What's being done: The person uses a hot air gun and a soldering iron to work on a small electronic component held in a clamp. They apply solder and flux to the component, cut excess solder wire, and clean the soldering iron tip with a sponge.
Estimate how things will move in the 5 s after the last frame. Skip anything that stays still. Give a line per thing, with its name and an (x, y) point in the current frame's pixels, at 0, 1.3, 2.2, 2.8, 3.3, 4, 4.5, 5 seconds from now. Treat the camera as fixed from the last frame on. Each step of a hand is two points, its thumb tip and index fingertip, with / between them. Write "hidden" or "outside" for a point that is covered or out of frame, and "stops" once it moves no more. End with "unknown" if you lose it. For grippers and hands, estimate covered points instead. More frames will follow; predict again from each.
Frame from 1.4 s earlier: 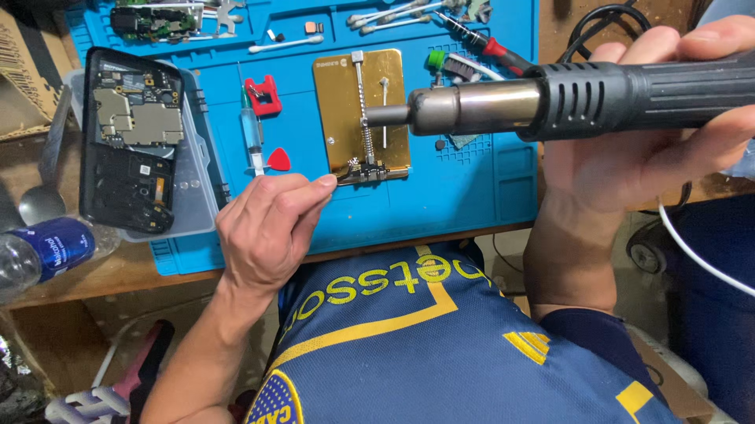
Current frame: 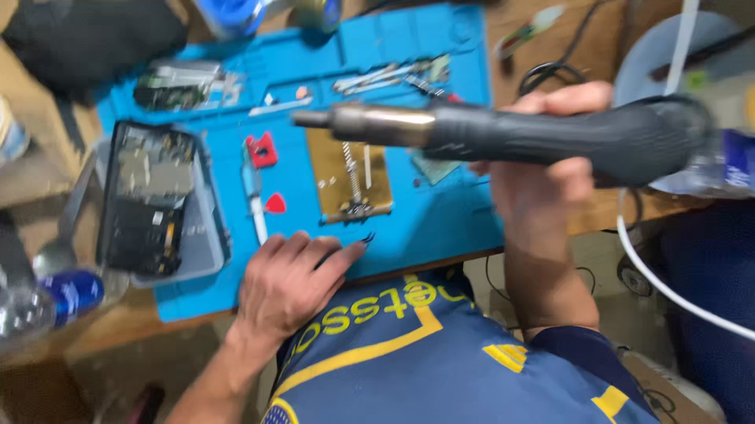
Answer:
black hot air gun: (507, 133) (433, 137) (685, 11) outside outside outside outside hidden
left hand: (351, 259)/(360, 243) (451, 187)/(445, 104) (471, 263)/(490, 227) (444, 252)/(462, 241) (455, 247)/(466, 248) (460, 264)/(475, 269) (332, 264)/(341, 254) (322, 231)/(322, 206)
right hand: (570, 169)/(550, 117) (683, 408)/(637, 367) (631, 152)/(588, 115) outside outside outside (499, 169)/(498, 162) (407, 207)/(412, 200)

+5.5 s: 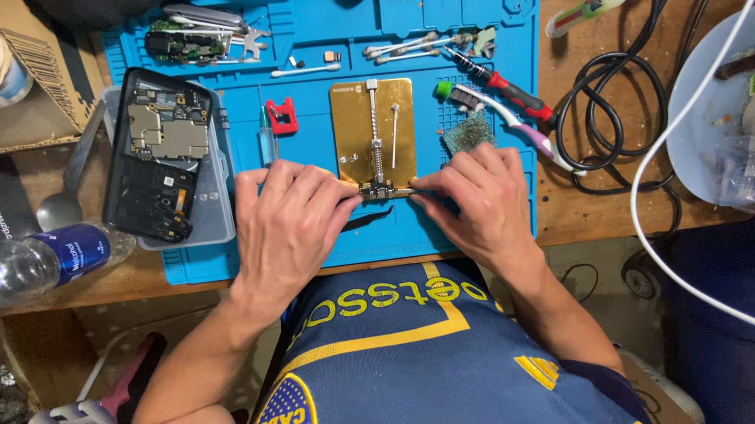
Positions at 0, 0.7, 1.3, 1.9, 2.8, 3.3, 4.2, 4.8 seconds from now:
black curved tweezers: (365, 219) (365, 219) (332, 234) (280, 196) (316, 189) (308, 173) (304, 177) (304, 187)
left hand: (358, 190)/(346, 193) (342, 201)/(333, 213) (331, 234)/(310, 231) (268, 217)/(256, 221) (300, 203)/(324, 210) (351, 197)/(341, 199) (356, 220)/(343, 220) (359, 245)/(328, 252)
right hand: (410, 191)/(422, 182) (413, 193)/(433, 191) (411, 194)/(433, 192) (430, 189)/(441, 190) (468, 177)/(474, 183) (408, 194)/(421, 186) (409, 212)/(422, 207) (358, 57)/outside

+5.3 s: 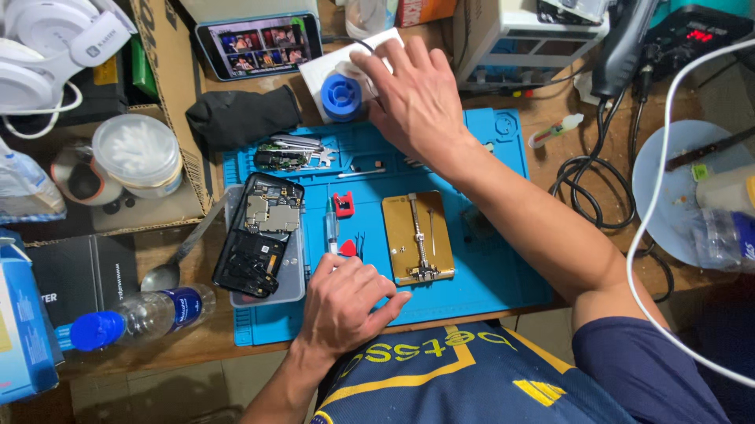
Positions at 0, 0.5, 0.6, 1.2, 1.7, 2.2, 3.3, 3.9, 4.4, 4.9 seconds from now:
pink and white desoldering wick spool: (357, 78) (369, 90) (378, 105) (408, 281) (397, 311) (396, 309) (365, 210) stops
blue solder wire spool: (341, 97) (341, 97) (341, 97) (341, 97) (341, 97) (341, 97) (341, 97) (404, 160) (404, 203) (428, 228)
left hand: (412, 290)/(387, 297) (412, 294)/(386, 300) (408, 297)/(386, 301) (420, 285)/(411, 264) (438, 295)/(427, 296) (434, 291)/(426, 293) (394, 160)/(362, 93) (414, 170)/(422, 144) (442, 217)/(413, 175) (460, 241)/(434, 204)
right hand: (363, 103)/(360, 51) (388, 81)/(378, 78) (385, 104)/(386, 96) (446, 269)/(457, 262) (451, 297)/(459, 280) (448, 296)/(454, 280) (477, 260)/(479, 257) (602, 352)/(619, 369) (560, 304)/(566, 291) (530, 295)/(549, 280)

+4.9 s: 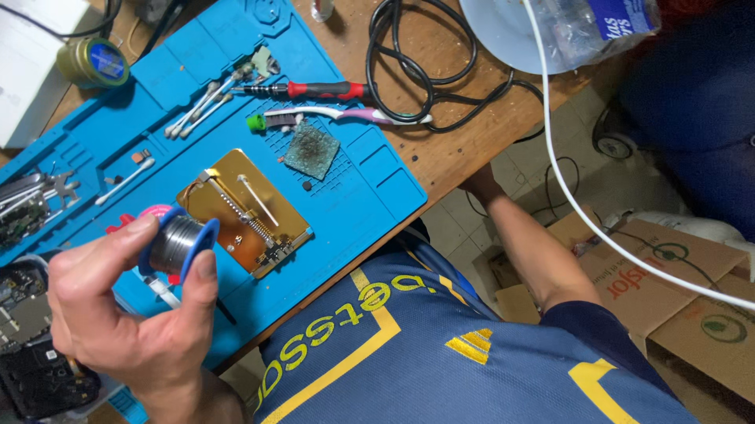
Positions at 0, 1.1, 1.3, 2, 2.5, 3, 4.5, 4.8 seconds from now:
blue solder wire spool: (179, 245) (215, 268) (198, 279) (57, 377) (97, 396) (77, 404) (100, 390) (104, 386)
teal and black soldering iron: hidden (512, 227) (496, 234) (293, 236) (246, 231) (236, 233) (214, 226) (223, 219)
left hand: (210, 251)/(141, 228) (246, 266)/(205, 244) (237, 271)/(194, 248) (167, 335)/(104, 348) (183, 359)/(185, 347) (198, 353)/(188, 347) (208, 336)/(206, 312) (216, 329)/(213, 312)
right hand: (443, 166)/(453, 143) (520, 229)/(511, 220) (522, 235)/(508, 223) (344, 260)/(322, 249) (261, 273)/(254, 278) (238, 331)/(229, 301) (235, 317)/(231, 289) (243, 310)/(239, 279)

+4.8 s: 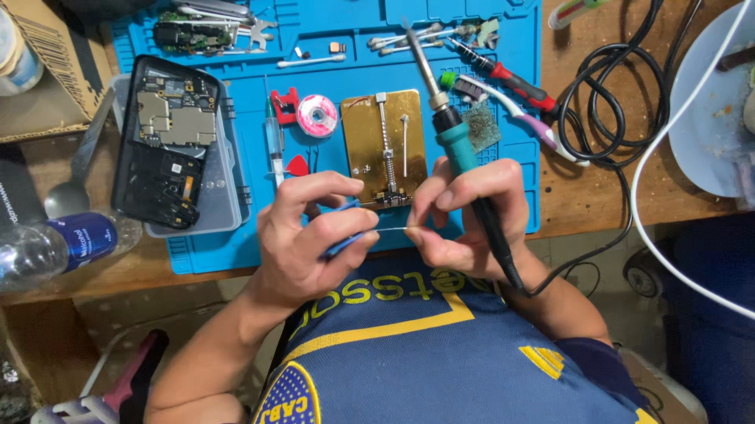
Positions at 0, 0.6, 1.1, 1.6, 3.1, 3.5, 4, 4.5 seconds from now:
blue solder wire spool: (342, 228) (314, 224) (284, 214) (297, 207) (308, 205) (313, 204) (317, 204) (320, 204)
teal and black soldering iron: (458, 147) (475, 163) (496, 198) (491, 199) stops
left hand: (376, 235)/(376, 219) (357, 227)/(360, 217) (332, 211)/(321, 201) (342, 204)/(335, 195) (354, 206)/(349, 195) (361, 203)/(354, 195) (363, 202)/(357, 196) (364, 200)/(360, 194)
right hand: (405, 233)/(442, 206) (516, 226)/(470, 183) (542, 210)/(517, 191) (531, 201)/(513, 187) (524, 202)/(510, 190) stops

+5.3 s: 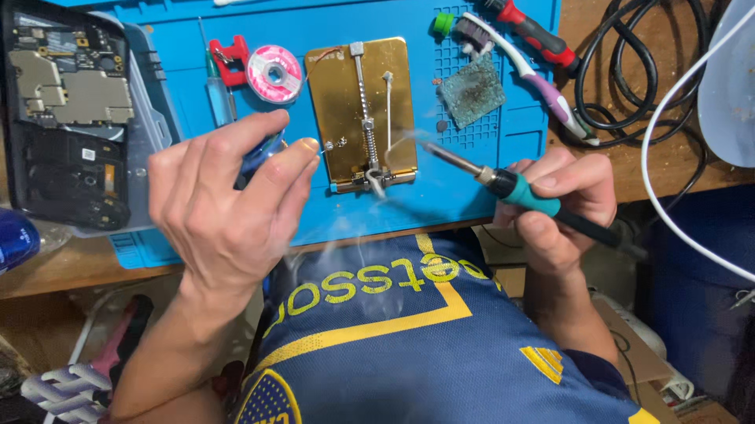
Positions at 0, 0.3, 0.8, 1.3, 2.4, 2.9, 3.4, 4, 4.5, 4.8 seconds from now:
blue solder wire spool: (262, 159) (277, 159) (271, 196) (268, 202) (270, 200) (270, 199) (275, 199) (279, 200) (277, 197) (283, 192)
teal and black soldering iron: (523, 194) (504, 208) (478, 212) (473, 209) (473, 209) (489, 206) (476, 209) stops
left hand: (315, 142)/(310, 146) (310, 151)/(310, 158) (318, 169)/(322, 167) (314, 171)/(320, 172) (313, 170)/(320, 173) (317, 169)/(320, 174) (324, 171)/(325, 178) (326, 172)/(325, 178) (327, 171)/(324, 178) (328, 172)/(330, 179)
right hand: (529, 219)/(545, 193) (516, 219)/(527, 199) (488, 222)/(502, 205) (479, 221)/(494, 206) (478, 221)/(495, 206) (494, 215)/(511, 199) (483, 220)/(500, 205) stops

